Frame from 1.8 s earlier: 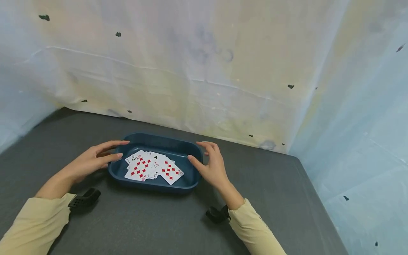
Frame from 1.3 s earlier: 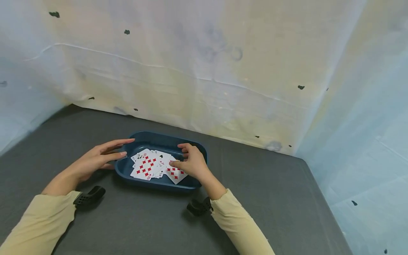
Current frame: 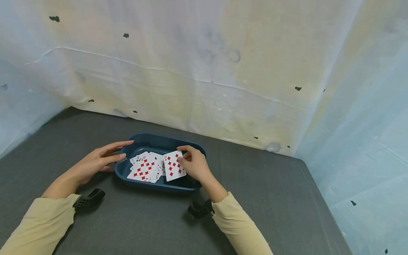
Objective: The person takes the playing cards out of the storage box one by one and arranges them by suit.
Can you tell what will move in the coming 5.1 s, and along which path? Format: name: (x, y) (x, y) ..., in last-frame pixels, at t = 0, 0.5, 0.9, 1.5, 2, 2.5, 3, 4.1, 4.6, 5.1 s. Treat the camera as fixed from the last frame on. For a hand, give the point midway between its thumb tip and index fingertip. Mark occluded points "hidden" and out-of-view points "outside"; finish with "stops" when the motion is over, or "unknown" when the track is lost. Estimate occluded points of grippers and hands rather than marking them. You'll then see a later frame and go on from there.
nine of diamonds card: (175, 166) (179, 155) (192, 149) (212, 146) (216, 152) (217, 156) stops
right hand: (175, 154) (181, 145) (195, 141) (216, 139) (220, 145) (218, 151) (217, 148) (183, 147) (157, 154) (148, 167)

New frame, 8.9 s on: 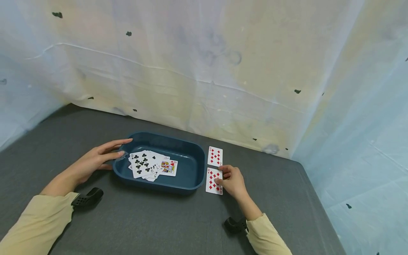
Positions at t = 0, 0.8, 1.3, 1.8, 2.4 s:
right hand: (215, 175) (183, 147) (157, 154) (147, 165) (146, 176)

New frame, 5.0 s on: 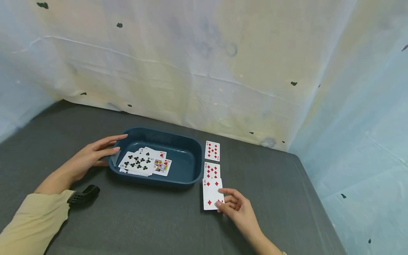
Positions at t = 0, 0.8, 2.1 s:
four of diamonds card: (214, 194) (209, 204) (208, 203)
right hand: (214, 198) (209, 209) (172, 157)

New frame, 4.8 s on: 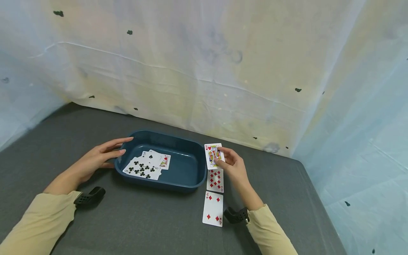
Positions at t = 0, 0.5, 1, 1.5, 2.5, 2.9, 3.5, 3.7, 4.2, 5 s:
king of hearts card: (215, 156) (227, 158) (233, 158) stops
right hand: (214, 155) (226, 157) (232, 157) (232, 158) (232, 157) (223, 150) (203, 148) (196, 148) (181, 148) (162, 159)

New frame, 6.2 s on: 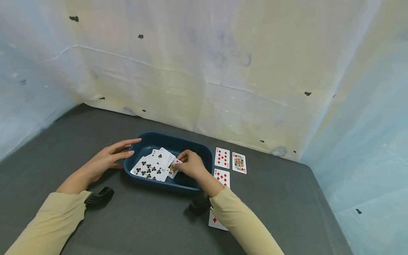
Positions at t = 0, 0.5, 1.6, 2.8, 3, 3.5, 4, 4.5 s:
queen of hearts card: (173, 168) (187, 158) (228, 164) (239, 184) stops
right hand: (173, 164) (186, 158) (229, 165) (240, 185) (238, 185) (235, 186) (232, 175) (217, 162)

